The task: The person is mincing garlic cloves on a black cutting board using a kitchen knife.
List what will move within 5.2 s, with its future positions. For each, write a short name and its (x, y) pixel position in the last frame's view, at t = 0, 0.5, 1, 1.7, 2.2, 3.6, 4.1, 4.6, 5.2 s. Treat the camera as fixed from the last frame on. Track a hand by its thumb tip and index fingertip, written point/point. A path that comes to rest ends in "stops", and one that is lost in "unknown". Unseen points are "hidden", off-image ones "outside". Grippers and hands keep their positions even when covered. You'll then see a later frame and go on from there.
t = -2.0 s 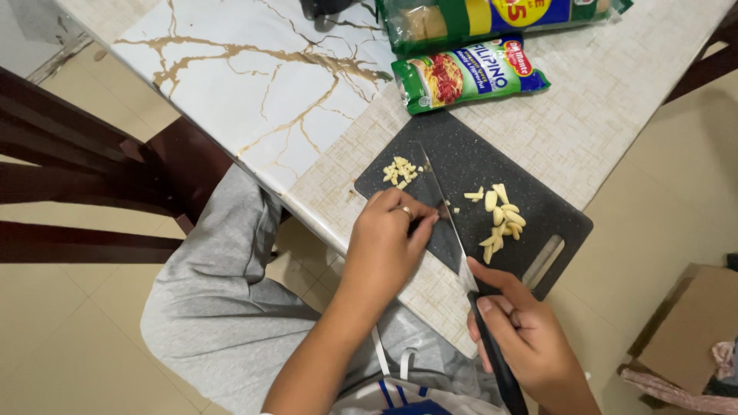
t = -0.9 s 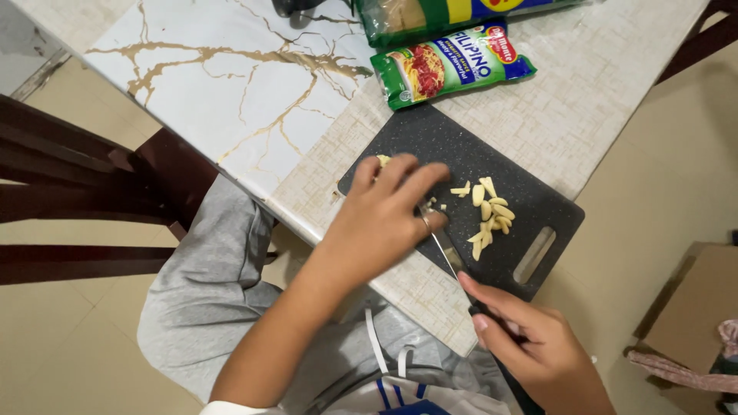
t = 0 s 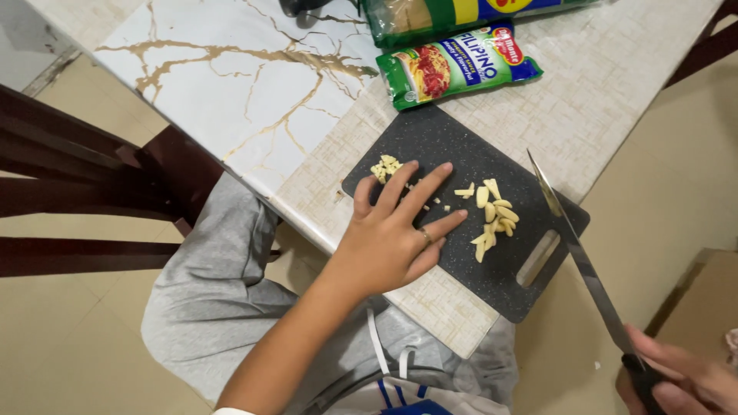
black-handled kitchen knife: (604, 304) (604, 290) (590, 280) (589, 275) (581, 276) (462, 278) stops
small garlic piece: (431, 205) (401, 172) hidden hidden hidden hidden hidden hidden hidden
garlic sliver: (465, 191) (465, 191) (471, 190) hidden hidden (431, 209) stops
left hand: (436, 243)/(462, 216) (394, 196)/(413, 175) (464, 202)/(470, 178) (470, 198)/(475, 186) (463, 196)/(475, 182) (422, 213)/(421, 200) (418, 216)/(413, 206) (417, 219)/(415, 210) (418, 217)/(411, 212)
right hand: (658, 372)/(635, 334) (665, 370)/(647, 331) (633, 341)/(613, 298) (630, 343)/(611, 297) (620, 339)/(603, 295) (481, 302)/(464, 269) (480, 314)/(469, 281) (477, 310)/(462, 277) (482, 308)/(467, 274)

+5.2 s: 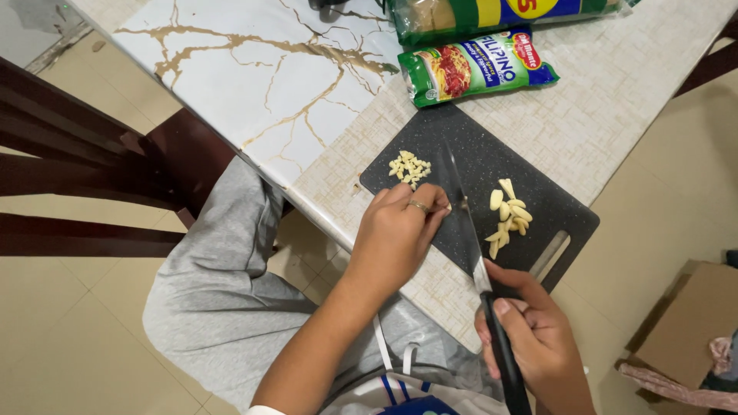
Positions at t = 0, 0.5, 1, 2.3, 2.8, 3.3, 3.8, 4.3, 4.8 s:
left hand: (445, 211)/(440, 206) (448, 210)/(438, 206) (447, 211)/(440, 207) (444, 209)/(434, 185) (445, 209)/(436, 184) (446, 210)/(441, 178) (448, 211)/(448, 174) (443, 212)/(448, 182) (440, 212)/(439, 173)

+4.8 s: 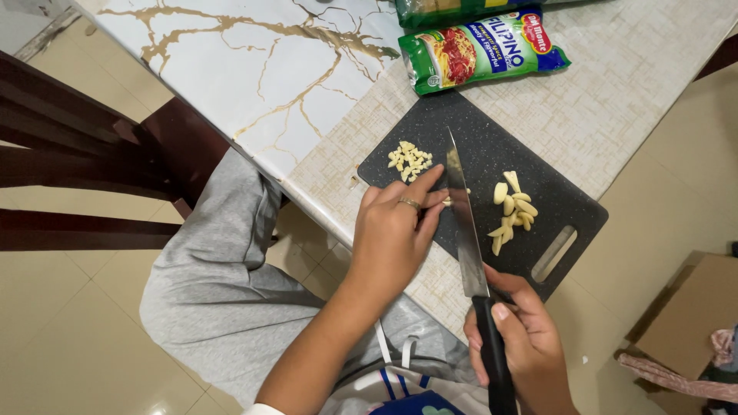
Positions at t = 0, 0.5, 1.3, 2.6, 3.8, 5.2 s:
black-handled kitchen knife: (474, 274) (470, 274) (473, 270) (474, 266) (563, 257) (579, 260)
garlic sliver: (447, 202) (448, 201) (447, 200) (447, 200) (466, 196) hidden
left hand: (440, 208)/(439, 167) (440, 208)/(433, 162) (440, 206)/(437, 165) (441, 206)/(428, 173) (487, 228)/(496, 196) (471, 184)/(493, 164)
right hand: (499, 306)/(482, 271) (493, 305)/(476, 271) (495, 296)/(477, 260) (496, 289)/(478, 259) (584, 304)/(572, 258) (605, 303)/(593, 259)

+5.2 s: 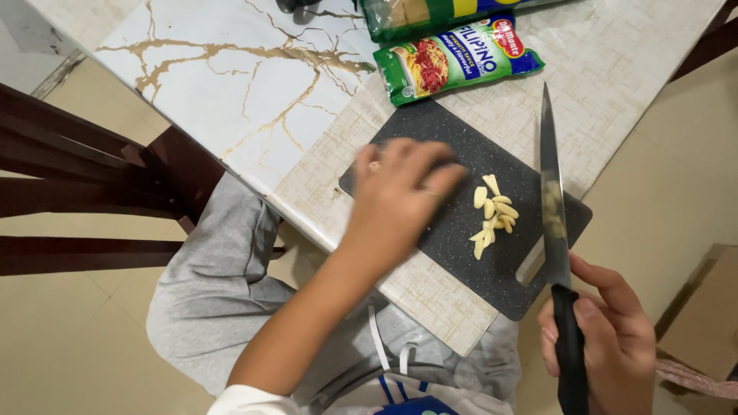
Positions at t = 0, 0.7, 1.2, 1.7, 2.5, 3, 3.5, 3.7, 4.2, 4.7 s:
black-handled kitchen knife: (558, 261) (547, 271) (470, 287) (467, 285) (463, 278) (462, 275) (459, 275) (458, 276) (455, 268) (454, 270)
peeled garlic clove piece: (480, 197) (453, 214) (441, 220) (438, 220) (434, 218) (432, 218) (433, 217) (433, 217) (429, 217) (426, 216)
left hand: (438, 190)/(457, 170) (454, 217)/(449, 209) (440, 234)/(437, 218) (435, 230)/(432, 219) (428, 229)/(429, 217) (428, 229)/(425, 216) (426, 229)/(425, 216) (426, 229)/(421, 217) (422, 230)/(421, 219) (420, 228)/(415, 215)
right hand: (585, 303)/(572, 259) (574, 315)/(563, 273) (490, 319)/(474, 283) (488, 318)/(472, 284) (474, 301)/(461, 265) (466, 297)/(458, 245) (461, 299)/(456, 249) (463, 301)/(456, 238) (459, 291)/(450, 236) (461, 290)/(451, 233)

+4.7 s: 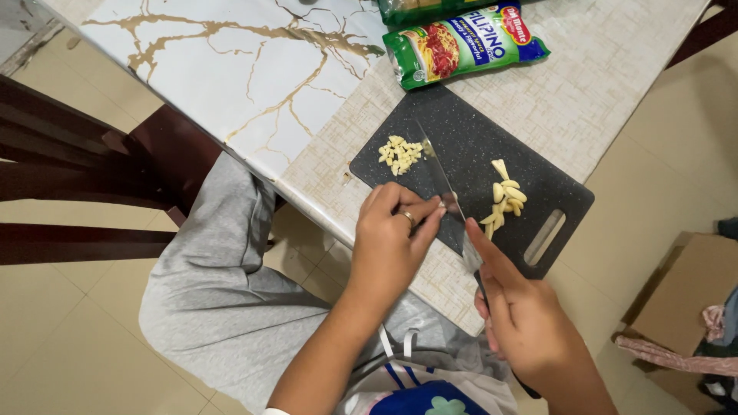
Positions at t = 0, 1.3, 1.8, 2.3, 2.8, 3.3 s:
left hand: (440, 215)/(436, 203) (448, 217)/(446, 205) (451, 216)/(454, 192) (450, 214)/(453, 202) (447, 211)/(433, 170) (447, 211)/(432, 181)
right hand: (481, 277)/(469, 221) (496, 280)/(479, 235) (497, 275)/(481, 233) (499, 276)/(483, 237) (495, 275)/(481, 235) (489, 276)/(473, 232)

